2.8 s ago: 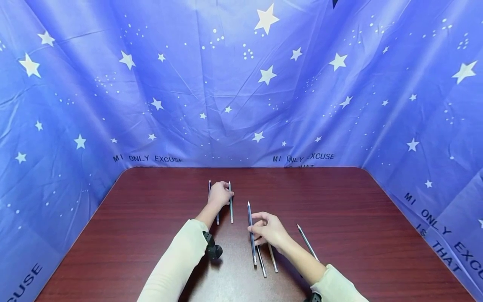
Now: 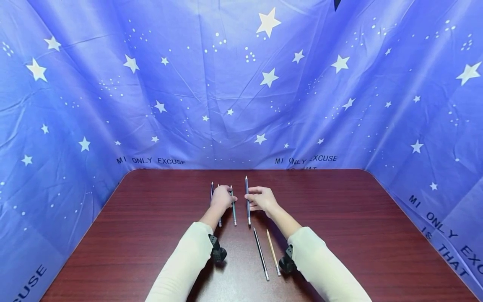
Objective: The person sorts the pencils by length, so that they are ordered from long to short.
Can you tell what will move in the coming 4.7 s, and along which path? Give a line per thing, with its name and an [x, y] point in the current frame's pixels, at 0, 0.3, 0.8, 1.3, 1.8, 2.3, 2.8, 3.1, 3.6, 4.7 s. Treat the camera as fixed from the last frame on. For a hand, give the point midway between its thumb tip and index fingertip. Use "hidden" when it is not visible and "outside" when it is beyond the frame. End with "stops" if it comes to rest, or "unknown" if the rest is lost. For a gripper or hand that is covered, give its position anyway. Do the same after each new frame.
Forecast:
right hand: [249, 194] [247, 194] [247, 196] [245, 197] [244, 198] [244, 199] [243, 199] [244, 198] [244, 198] [258, 199]

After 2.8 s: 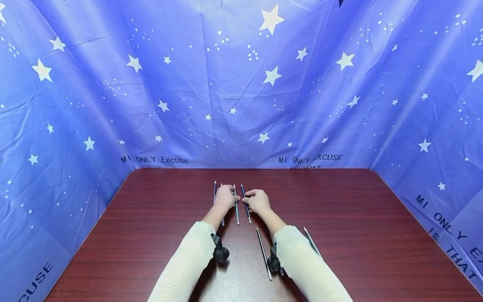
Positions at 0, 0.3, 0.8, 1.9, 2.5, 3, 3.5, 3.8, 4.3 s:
left hand: [241, 194] [240, 194] [242, 193] [249, 195] [249, 202] [251, 211] [258, 230] [261, 237] [263, 236]
right hand: [246, 198] [247, 198] [247, 197] [261, 198] [268, 203] [280, 211] [288, 225] [291, 234] [293, 241]

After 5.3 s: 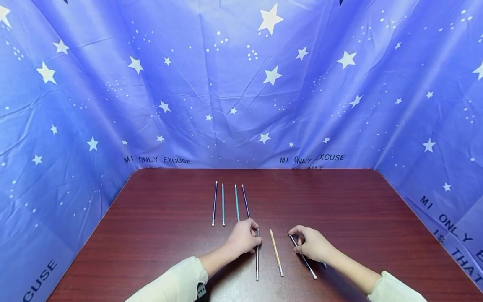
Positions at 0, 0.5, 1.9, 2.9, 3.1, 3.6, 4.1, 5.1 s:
black striped pencil: [257, 253] [255, 255] [253, 248] [255, 243] [256, 243] [258, 236] [257, 226] [256, 203]
purple patterned pencil: [302, 256] [302, 255] [294, 242] [291, 239] [291, 238] [292, 236] [293, 236] [294, 232]
left hand: [263, 238] [261, 239] [257, 225] [256, 222] [257, 221] [259, 214] [258, 205] [257, 185]
right hand: [295, 245] [296, 244] [292, 234] [290, 229] [290, 228] [291, 226] [293, 226] [294, 222]

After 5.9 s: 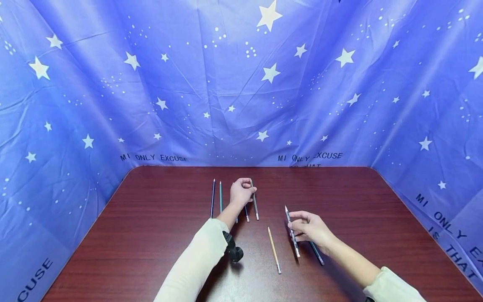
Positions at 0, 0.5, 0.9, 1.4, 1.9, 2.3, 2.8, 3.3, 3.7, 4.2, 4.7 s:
purple patterned pencil: [292, 232] [292, 232] [293, 232] [294, 230] [294, 229] [295, 225] [292, 215] [284, 207] [279, 204] [271, 202] [268, 201]
left hand: [257, 185] [256, 186] [257, 187] [259, 189] [259, 191] [260, 194] stops
right hand: [293, 221] [292, 222] [293, 222] [295, 220] [295, 220] [296, 215] [292, 206] [286, 198] [281, 197] [273, 195] [270, 194]

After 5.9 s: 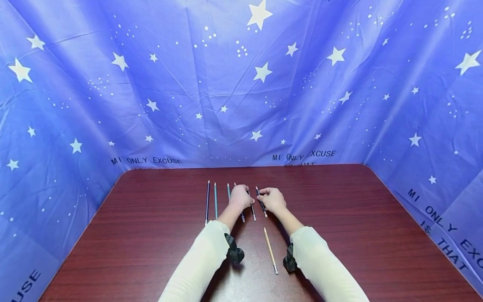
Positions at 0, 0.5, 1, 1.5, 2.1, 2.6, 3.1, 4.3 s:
left hand: [255, 196] [256, 195] [261, 194] [263, 202] [268, 230] [271, 239] [273, 239] [269, 237]
right hand: [261, 196] [262, 195] [268, 193] [277, 195] [295, 212] [304, 230] [305, 235] [304, 237]

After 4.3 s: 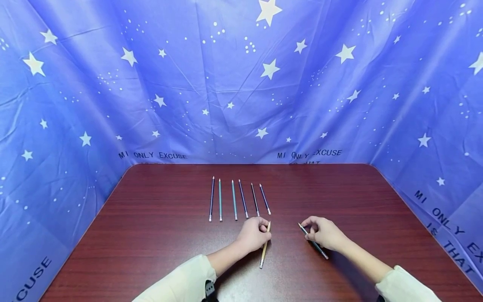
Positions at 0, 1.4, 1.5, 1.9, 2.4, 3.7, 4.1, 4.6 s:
yellow pencil: [265, 245] [266, 235] [266, 234] [267, 233] [269, 231] [276, 198] stops
short teal pencil: [313, 241] [293, 230] [291, 229] [289, 229] [290, 227] [298, 222] stops
left hand: [272, 234] [269, 220] [269, 219] [269, 218] [271, 215] [278, 185] stops
right hand: [308, 235] [292, 221] [291, 220] [289, 220] [290, 218] [299, 213] stops

